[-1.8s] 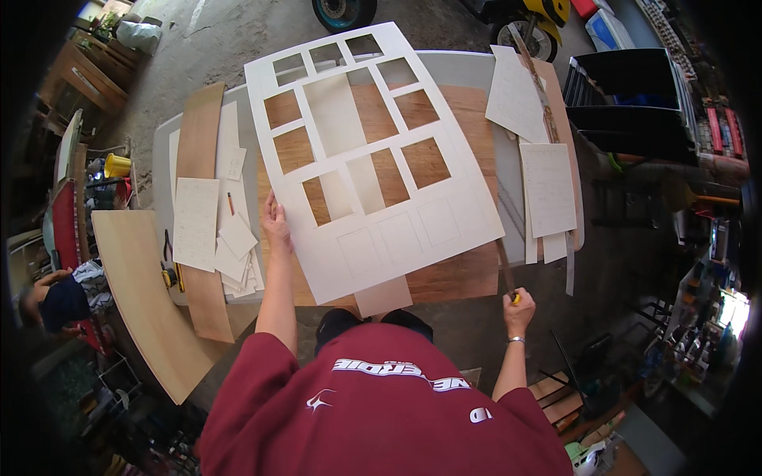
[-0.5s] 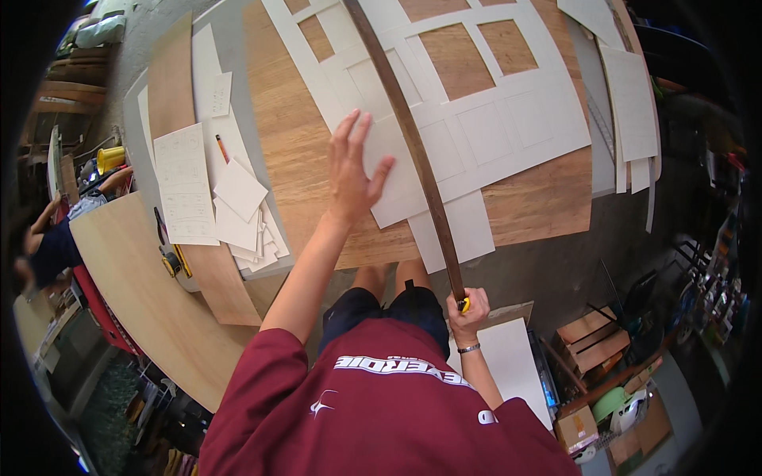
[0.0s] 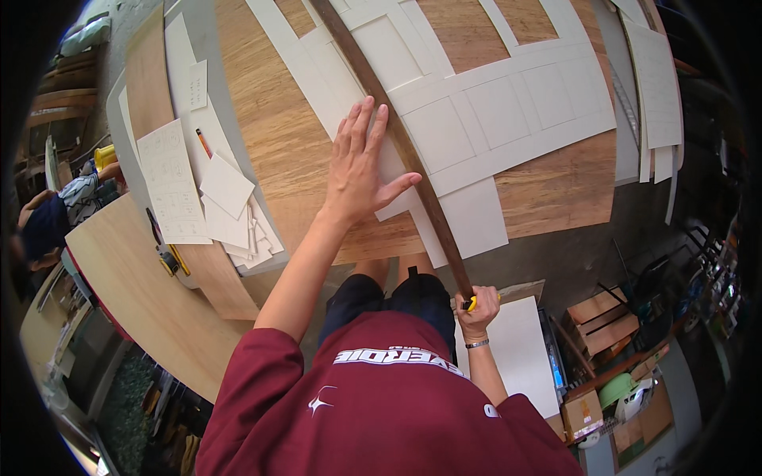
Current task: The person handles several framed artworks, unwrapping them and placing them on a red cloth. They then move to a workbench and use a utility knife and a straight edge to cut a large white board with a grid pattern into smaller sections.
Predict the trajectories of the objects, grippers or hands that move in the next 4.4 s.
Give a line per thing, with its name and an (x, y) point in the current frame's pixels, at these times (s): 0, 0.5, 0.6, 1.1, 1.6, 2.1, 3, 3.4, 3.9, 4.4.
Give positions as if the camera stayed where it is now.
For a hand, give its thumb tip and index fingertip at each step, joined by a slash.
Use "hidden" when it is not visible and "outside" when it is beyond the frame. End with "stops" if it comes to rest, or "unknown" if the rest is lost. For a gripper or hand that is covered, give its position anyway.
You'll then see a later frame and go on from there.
long dark wooden straightedge: (391, 121) (389, 121) (390, 122) (394, 127) (393, 126) (394, 126) (398, 127) (403, 131) (405, 134) (407, 137)
yellow and black utility knife: (470, 303) (475, 288) (474, 285) (472, 283) (471, 283) (471, 283) (497, 278) (431, 136) (421, 127) (416, 125)
right hand: (462, 291)/(471, 291) (454, 276)/(468, 265) (454, 272)/(466, 262) (457, 274)/(466, 259) (454, 272)/(465, 260) (454, 272)/(466, 260) (483, 275)/(494, 255) (428, 143)/(425, 121) (417, 133)/(416, 109) (420, 132)/(415, 114)

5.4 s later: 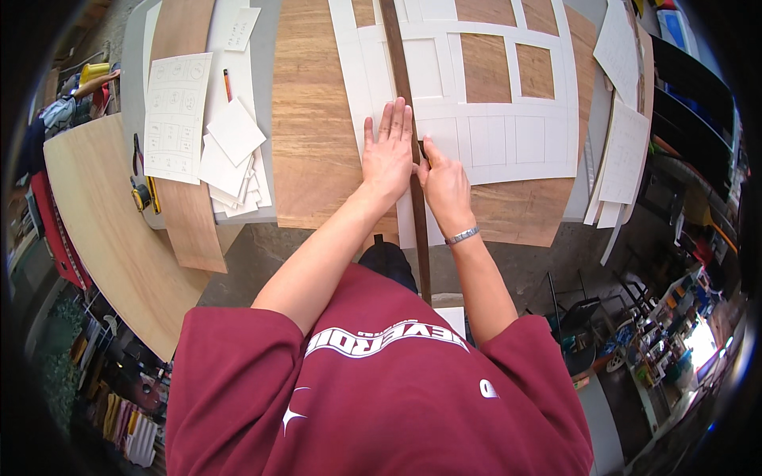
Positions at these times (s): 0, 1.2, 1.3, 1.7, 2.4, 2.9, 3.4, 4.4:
large white board with cut-out windows: (452, 65) (452, 65) (452, 65) (452, 65) (452, 78) (432, 74) stops
long dark wooden straightedge: (412, 140) (410, 138) (410, 137) (410, 133) (410, 122) (437, 125) (418, 123) (423, 129)
yellow and black utility knife: (424, 152) (426, 184) (426, 183) (466, 225) (446, 277) (443, 285) (435, 278) (427, 272)
right hand: (426, 163)/(428, 140) (428, 195)/(429, 170) (427, 194)/(432, 170) (449, 225)/(459, 221) (433, 273)/(441, 272) (432, 274)/(439, 276) (426, 267)/(434, 267) (419, 259)/(432, 253)

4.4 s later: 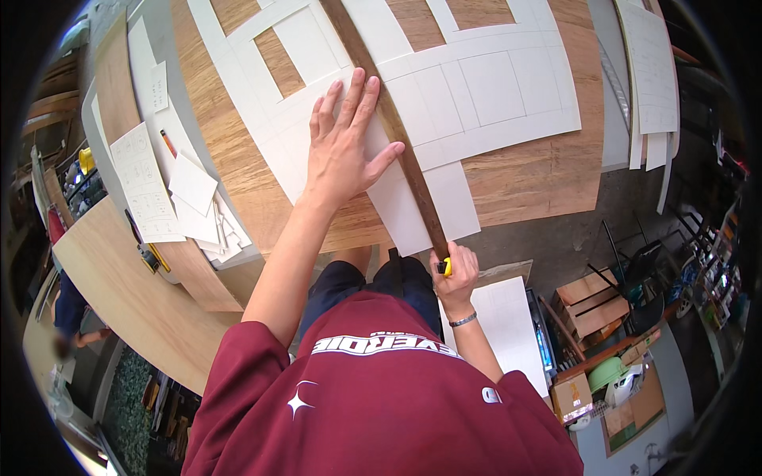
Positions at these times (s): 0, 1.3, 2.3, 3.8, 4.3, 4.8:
yellow and black utility knife: (445, 267) (445, 264) (408, 95) (408, 106) (418, 135) (424, 152)
left hand: (400, 145)/(377, 80) (403, 145)/(376, 77) (405, 142)/(378, 76) (404, 129)/(381, 74) unknown
right hand: (433, 253)/(447, 243) (433, 250)/(447, 239) (403, 99)/(404, 73) (411, 118)/(408, 90) (423, 149)/(420, 116) (428, 163)/(425, 130)

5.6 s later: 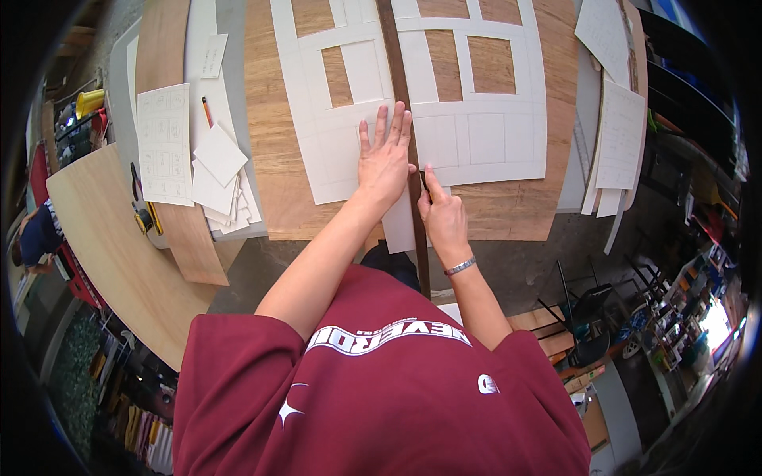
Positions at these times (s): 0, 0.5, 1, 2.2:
large white board with cut-out windows: (407, 69) (407, 69) (401, 67) (355, 81)
long dark wooden straightedge: (410, 136) (406, 126) (394, 113) (394, 113)
yellow and black utility knife: (425, 182) (460, 246) (421, 269) (422, 273)
left hand: (410, 168)/(405, 113) (366, 145)/(338, 111) (304, 139)/(296, 142) (356, 171)/(343, 137)
right hand: (424, 193)/(428, 166) (449, 238)/(460, 236) (414, 263)/(424, 260) (410, 264)/(419, 264)

